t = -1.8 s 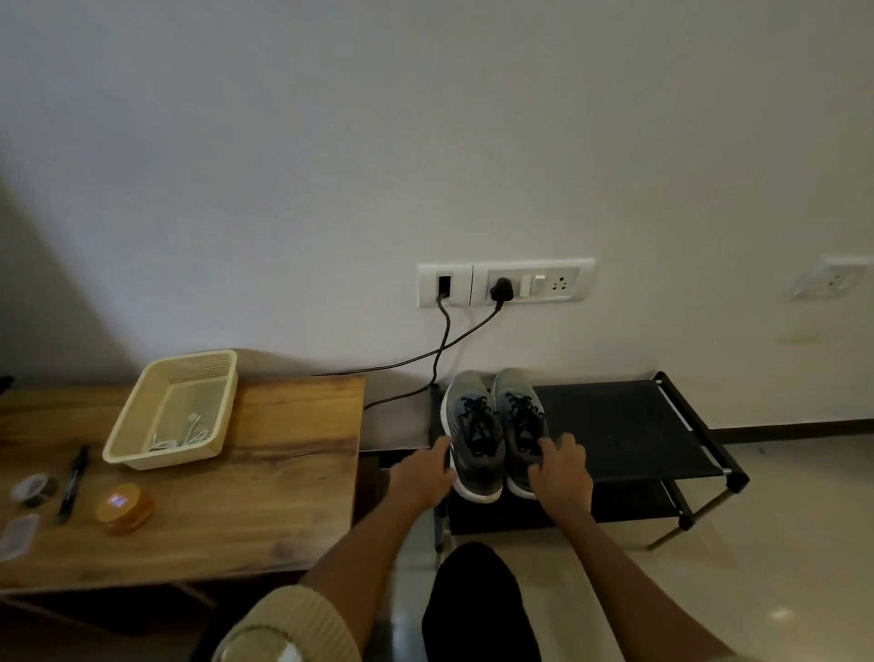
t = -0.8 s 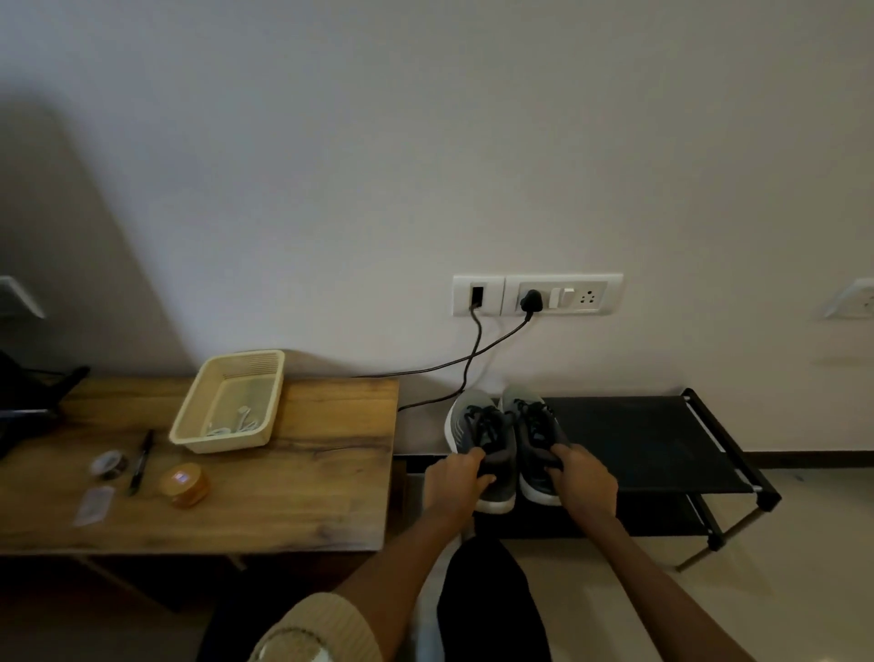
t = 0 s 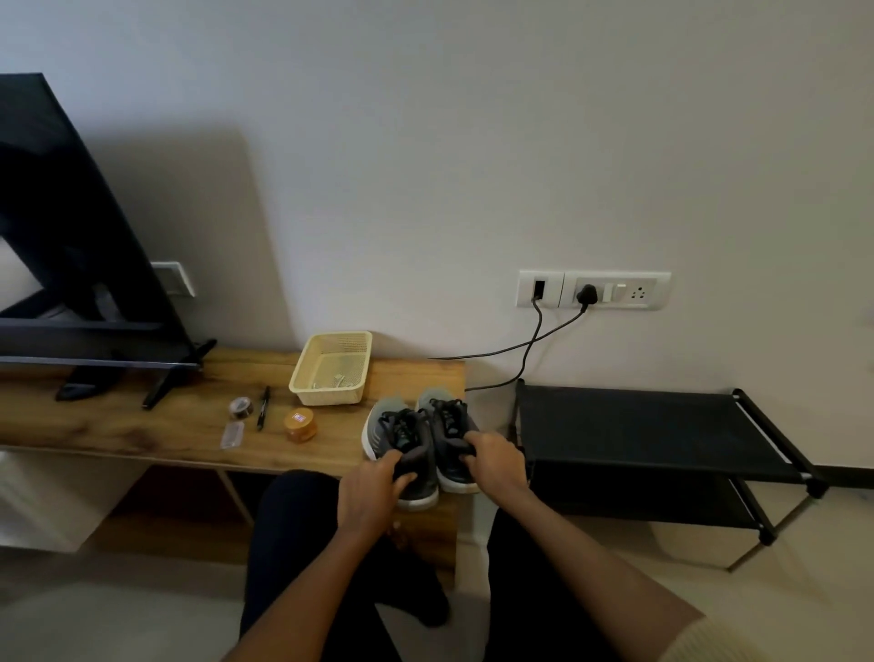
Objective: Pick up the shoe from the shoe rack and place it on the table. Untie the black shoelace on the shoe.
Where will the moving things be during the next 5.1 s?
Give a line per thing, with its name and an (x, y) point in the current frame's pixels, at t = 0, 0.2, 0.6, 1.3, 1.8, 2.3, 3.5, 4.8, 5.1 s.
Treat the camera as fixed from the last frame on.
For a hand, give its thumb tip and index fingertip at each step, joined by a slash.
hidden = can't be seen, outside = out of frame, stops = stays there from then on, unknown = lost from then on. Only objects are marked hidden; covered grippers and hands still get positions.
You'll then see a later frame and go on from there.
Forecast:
grey sneaker with white sole: (402, 450) (394, 457) (387, 433) (387, 419) stops
grey sneaker with white sole: (449, 438) (441, 444) (430, 418) (414, 390) stops
black shoelace: (400, 430) (400, 430) (400, 430) (382, 395) (382, 398) (379, 384) (384, 391) stops
left hand: (415, 466)/(404, 454) (407, 477)/(396, 465) (397, 455)/(389, 442) (360, 385)/(356, 385) (375, 405)/(374, 393) (310, 362)/(313, 357) (392, 401)/(389, 399) (367, 390)/(365, 391) (340, 396)/(339, 386)
right hand: (463, 448)/(464, 443) (454, 461)/(456, 457) (440, 439)/(442, 432) (403, 383)/(397, 371) (407, 406)/(394, 410) (416, 338)/(414, 346) (390, 394)/(400, 393) (399, 398)/(406, 399) (398, 403)/(407, 404)

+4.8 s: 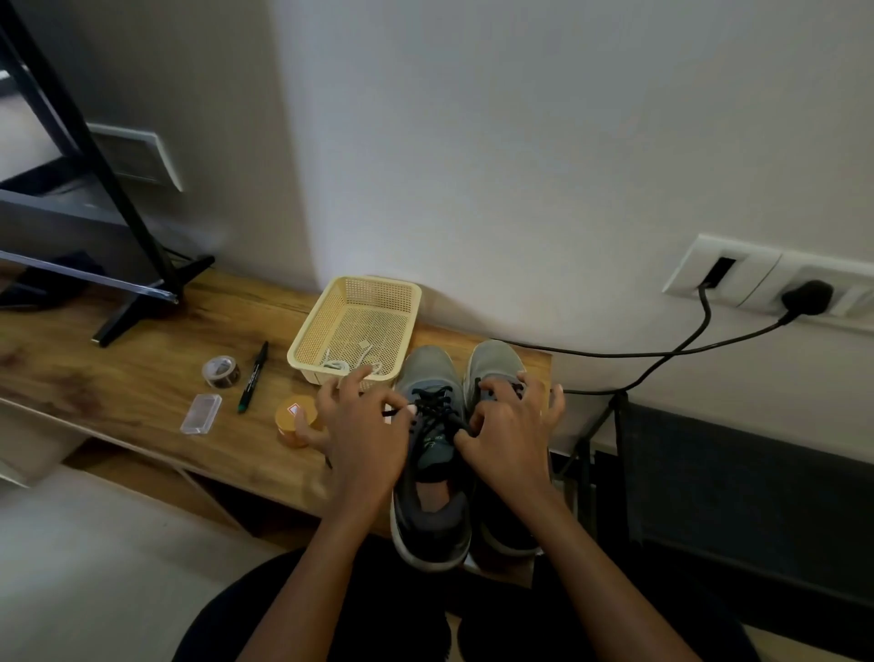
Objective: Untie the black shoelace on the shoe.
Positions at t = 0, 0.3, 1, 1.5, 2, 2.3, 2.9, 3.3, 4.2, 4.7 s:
left hand: (410, 402)/(408, 407) (365, 403)/(367, 384) (419, 410)/(417, 415) (398, 405)/(398, 375) (431, 417)/(427, 424) (332, 390)/(331, 409) (426, 438)/(408, 443) (418, 433)/(407, 453) (416, 430)/(405, 441) (420, 433)/(406, 446)
right hand: (462, 424)/(472, 424) (458, 431)/(472, 435) (460, 433)/(475, 436) (456, 436)/(473, 439) (464, 434)/(476, 437) (462, 428)/(478, 429) (429, 428)/(431, 416) (458, 394)/(459, 393) (454, 400)/(456, 397) (441, 439)/(438, 429)

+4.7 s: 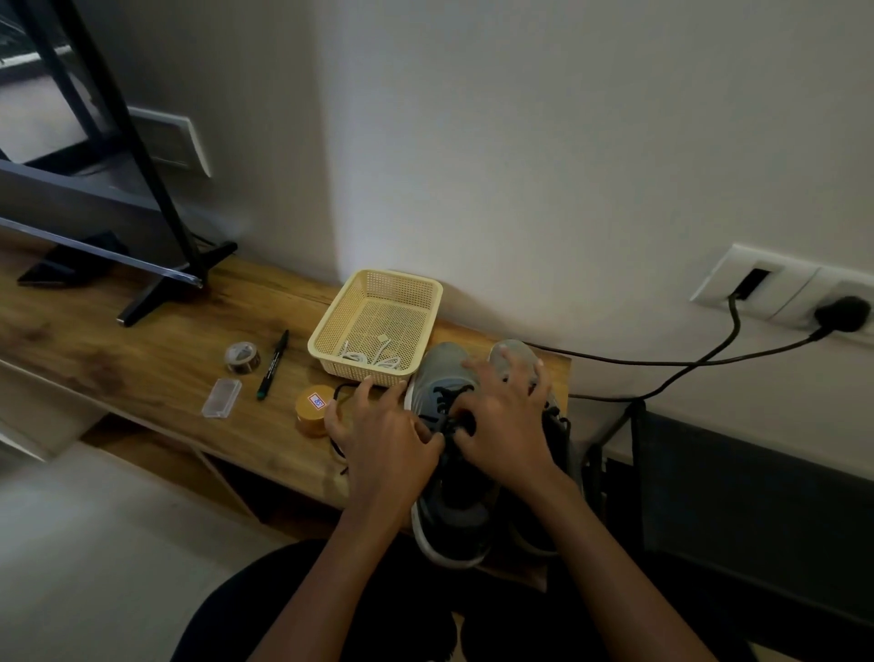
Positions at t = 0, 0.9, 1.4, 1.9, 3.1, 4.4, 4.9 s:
black shoelace: (447, 404) (457, 405) (449, 402) (457, 405) (462, 401) (453, 398) (466, 397)
left hand: (442, 430)/(427, 441) (445, 429)/(428, 439) (441, 429)/(433, 438) (435, 429)/(428, 438) (450, 404)/(445, 395) (408, 381)/(400, 370) (461, 409)/(456, 410)
right hand: (462, 436)/(459, 427) (521, 382)/(518, 368) (460, 436)/(461, 433) (568, 359)/(570, 363) (481, 418)/(485, 415) (481, 423)/(491, 425) (483, 427)/(495, 429)

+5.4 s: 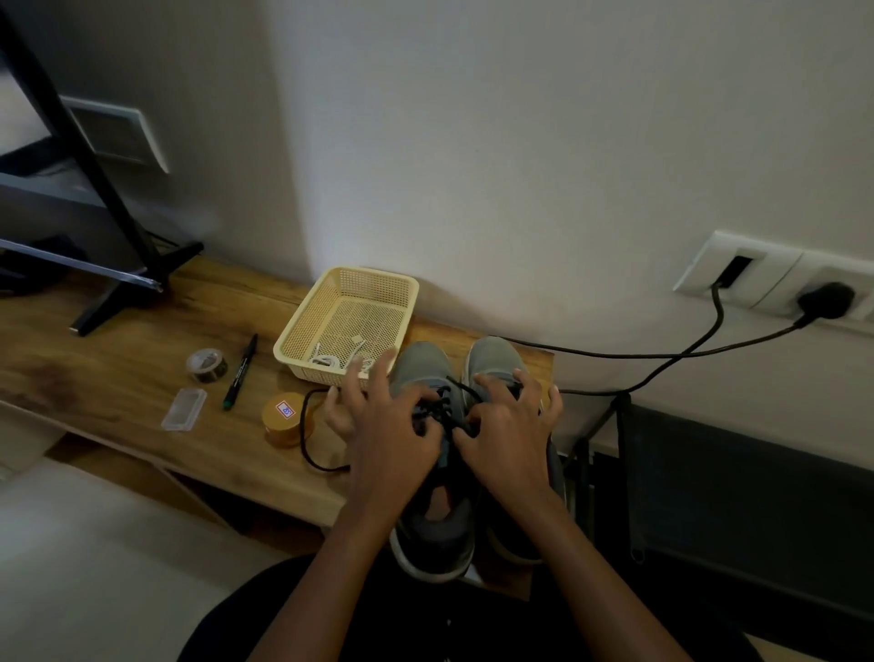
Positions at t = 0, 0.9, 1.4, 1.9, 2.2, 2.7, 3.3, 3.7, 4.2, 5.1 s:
black shoelace: (440, 403) (443, 405) (438, 405) (420, 409) (420, 403) (431, 404) (429, 404) (421, 404) (430, 402) (429, 401)
left hand: (433, 420)/(433, 394) (441, 423)/(438, 410) (437, 427)/(425, 433) (364, 408)/(349, 392) (425, 431)/(408, 435) (413, 429)/(403, 448) (410, 427)/(403, 449) (416, 428)/(401, 433) (414, 428)/(405, 444) (410, 426)/(400, 443)
right hand: (459, 435)/(470, 436) (459, 418)/(468, 421) (460, 428)/(474, 432) (442, 410)/(442, 390) (424, 416)/(421, 401) (469, 380)/(466, 377) (451, 388)/(452, 388) (440, 404)/(429, 391) (472, 372)/(471, 376) (469, 379)/(466, 381)

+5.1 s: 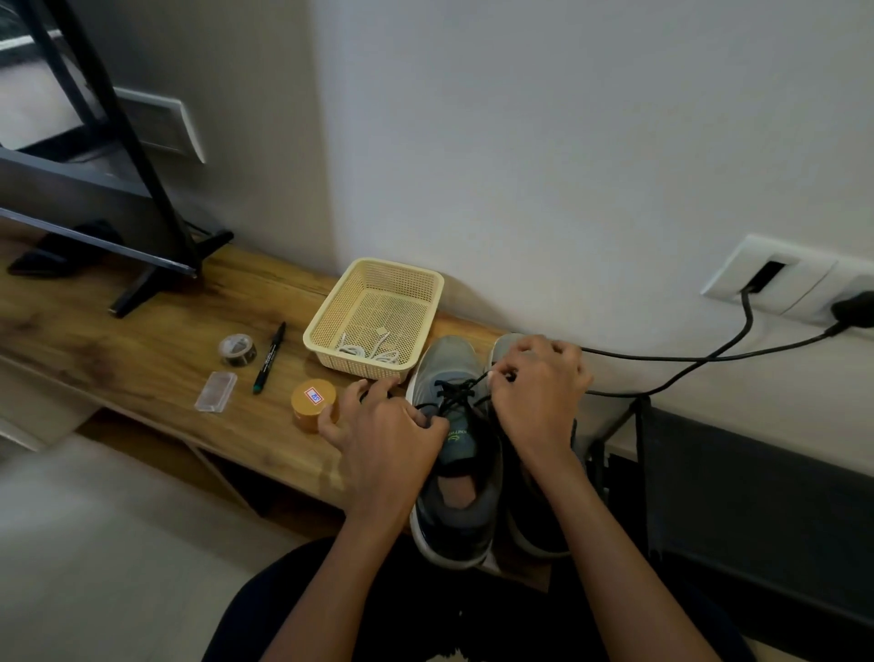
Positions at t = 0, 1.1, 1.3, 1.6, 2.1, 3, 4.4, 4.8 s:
black shoelace: (456, 393) (463, 397) (466, 395) (461, 391) (459, 397) (465, 392) (470, 394) (441, 402)
left hand: (437, 416)/(427, 433) (458, 401)/(462, 384) (463, 401)/(460, 387) (451, 384)/(447, 384) (464, 405)/(464, 386) (446, 378)/(448, 360) (466, 397)/(460, 396) (336, 346)/(342, 343)
right hand: (496, 373)/(494, 374) (470, 418)/(484, 419) (470, 446)/(490, 438) (481, 433)/(494, 428) (479, 417)/(492, 419) (482, 421)/(494, 422) (483, 420)/(495, 421) (487, 415)/(499, 418)

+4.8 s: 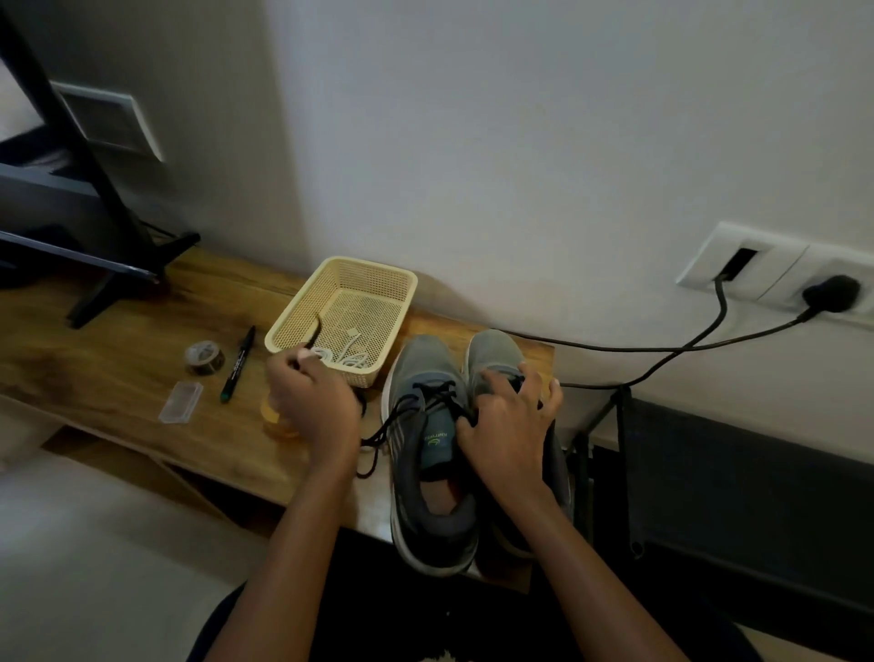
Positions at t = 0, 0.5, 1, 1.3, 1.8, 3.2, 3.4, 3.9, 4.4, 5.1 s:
black shoelace: (414, 404) (423, 392) (414, 396) (433, 390) (416, 398) (435, 391) (418, 395) (439, 389) (419, 397) (454, 390)
left hand: (301, 351)/(308, 347) (422, 400)/(407, 408) (414, 410)/(406, 423) (412, 411)/(405, 426) (410, 407)/(400, 421) (409, 408)/(401, 421) (412, 409)/(402, 422) (410, 408)/(402, 426) (419, 410)/(404, 419) (435, 389)/(428, 370)
right hand: (463, 415)/(476, 417) (435, 379)/(426, 378) (424, 388)/(420, 391) (489, 359)/(487, 356) (421, 394)/(414, 392) (487, 351)/(479, 324) (429, 398)/(422, 394) (512, 331)/(508, 334) (427, 402)/(421, 399) (492, 355)/(490, 348)

